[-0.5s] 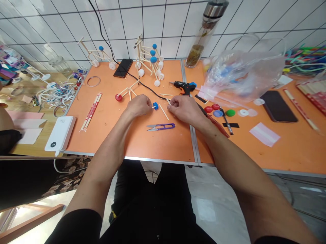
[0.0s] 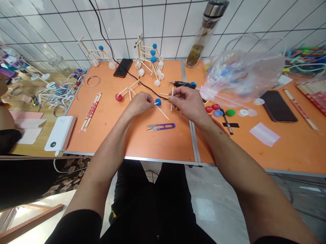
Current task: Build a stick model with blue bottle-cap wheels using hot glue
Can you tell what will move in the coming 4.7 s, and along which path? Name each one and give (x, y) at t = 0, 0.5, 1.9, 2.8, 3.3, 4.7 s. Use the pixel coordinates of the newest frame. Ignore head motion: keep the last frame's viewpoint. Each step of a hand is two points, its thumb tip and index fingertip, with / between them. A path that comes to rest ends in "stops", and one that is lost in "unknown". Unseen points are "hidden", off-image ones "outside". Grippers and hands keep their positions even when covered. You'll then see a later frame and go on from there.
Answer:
short wooden stick: (172, 99) (174, 94) (170, 97) (169, 99) (167, 100) (162, 101)
right hand: (165, 97)/(171, 99) (170, 87)/(172, 90) (166, 96)/(168, 98) (162, 96)/(167, 100) (164, 99)/(166, 100) (161, 102)/(161, 102)

